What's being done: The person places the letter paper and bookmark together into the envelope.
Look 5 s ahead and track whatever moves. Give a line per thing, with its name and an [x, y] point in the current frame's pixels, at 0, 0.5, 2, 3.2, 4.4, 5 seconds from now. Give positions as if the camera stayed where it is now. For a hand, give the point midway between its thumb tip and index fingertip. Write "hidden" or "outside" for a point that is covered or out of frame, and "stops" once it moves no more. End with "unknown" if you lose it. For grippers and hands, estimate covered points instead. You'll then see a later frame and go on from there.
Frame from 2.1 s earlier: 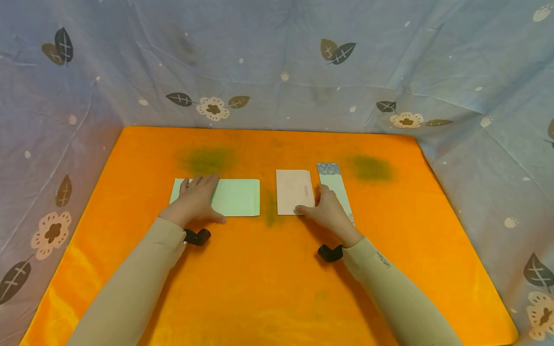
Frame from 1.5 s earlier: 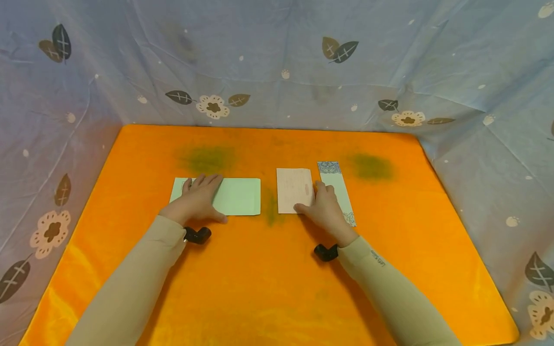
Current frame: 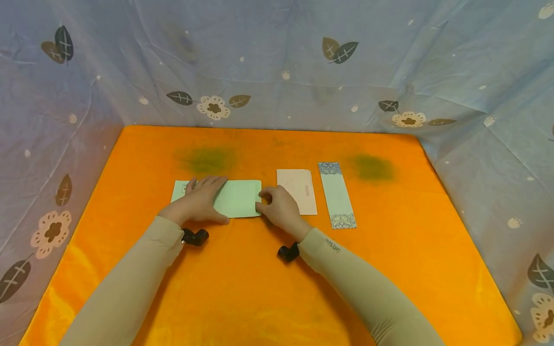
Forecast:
right hand: [257, 202] [259, 200] [309, 193] [308, 206] [321, 190] [314, 191]

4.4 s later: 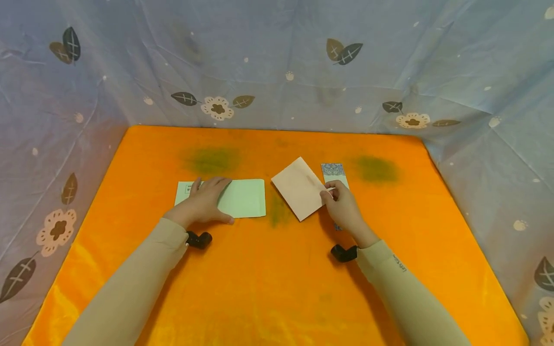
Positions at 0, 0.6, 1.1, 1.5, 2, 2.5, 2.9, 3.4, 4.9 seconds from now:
pink folded letter paper: [300, 188] [294, 193] [290, 201] [286, 204] [285, 203] [285, 205] [285, 203] [283, 201] [276, 199]
right hand: [324, 190] [317, 191] [311, 192] [306, 189] [301, 185] [311, 196] [309, 194] [308, 190] [297, 189]

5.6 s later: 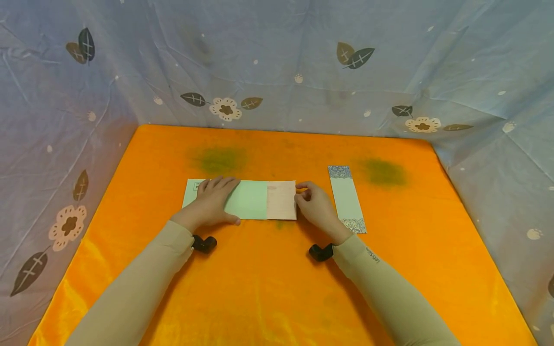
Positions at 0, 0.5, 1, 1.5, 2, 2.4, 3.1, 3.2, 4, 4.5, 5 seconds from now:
right hand: [296, 193] [290, 195] [286, 197] [282, 197] [279, 197] [276, 197] [270, 198] [270, 198] [283, 192] [324, 191] [345, 198]

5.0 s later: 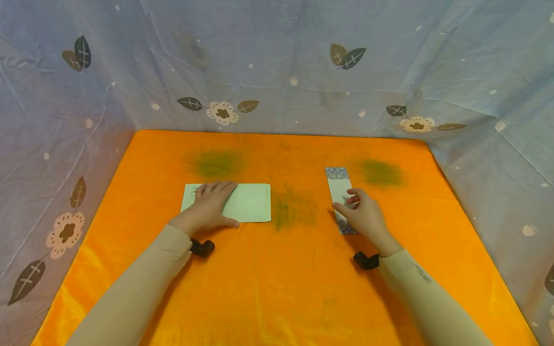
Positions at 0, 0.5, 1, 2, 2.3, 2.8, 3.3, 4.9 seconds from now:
bookmark with blue patterned ends: [341, 195] [341, 195] [347, 196] [346, 196] [342, 194] [333, 190] [320, 195] [304, 207]
right hand: [342, 198] [352, 203] [354, 206] [354, 209] [356, 203] [350, 197] [339, 201] [324, 209]

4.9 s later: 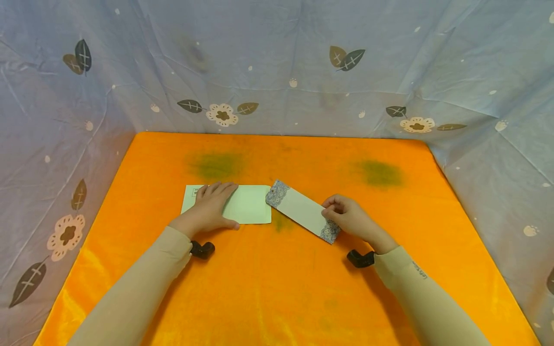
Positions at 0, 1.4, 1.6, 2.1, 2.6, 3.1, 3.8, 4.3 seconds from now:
bookmark with blue patterned ends: [304, 211] [292, 214] [291, 213] [296, 212] [300, 211] [300, 209] [290, 210] [285, 212]
right hand: [324, 211] [306, 208] [306, 209] [319, 212] [325, 206] [325, 202] [315, 202] [306, 202]

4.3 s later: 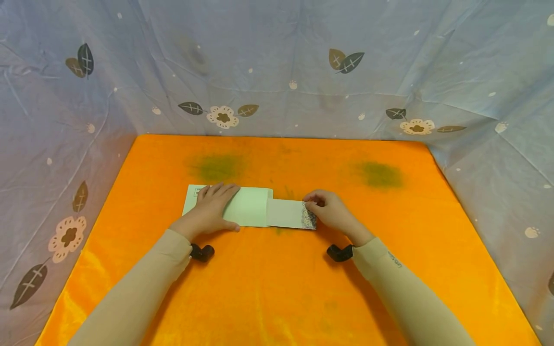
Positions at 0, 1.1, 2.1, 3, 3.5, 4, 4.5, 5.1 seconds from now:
bookmark with blue patterned ends: [286, 213] [284, 215] [283, 214] [280, 213] [279, 212] [278, 213] [275, 213] [270, 212]
right hand: [306, 204] [303, 204] [304, 204] [293, 202] [290, 201] [289, 204] [283, 203] [276, 204]

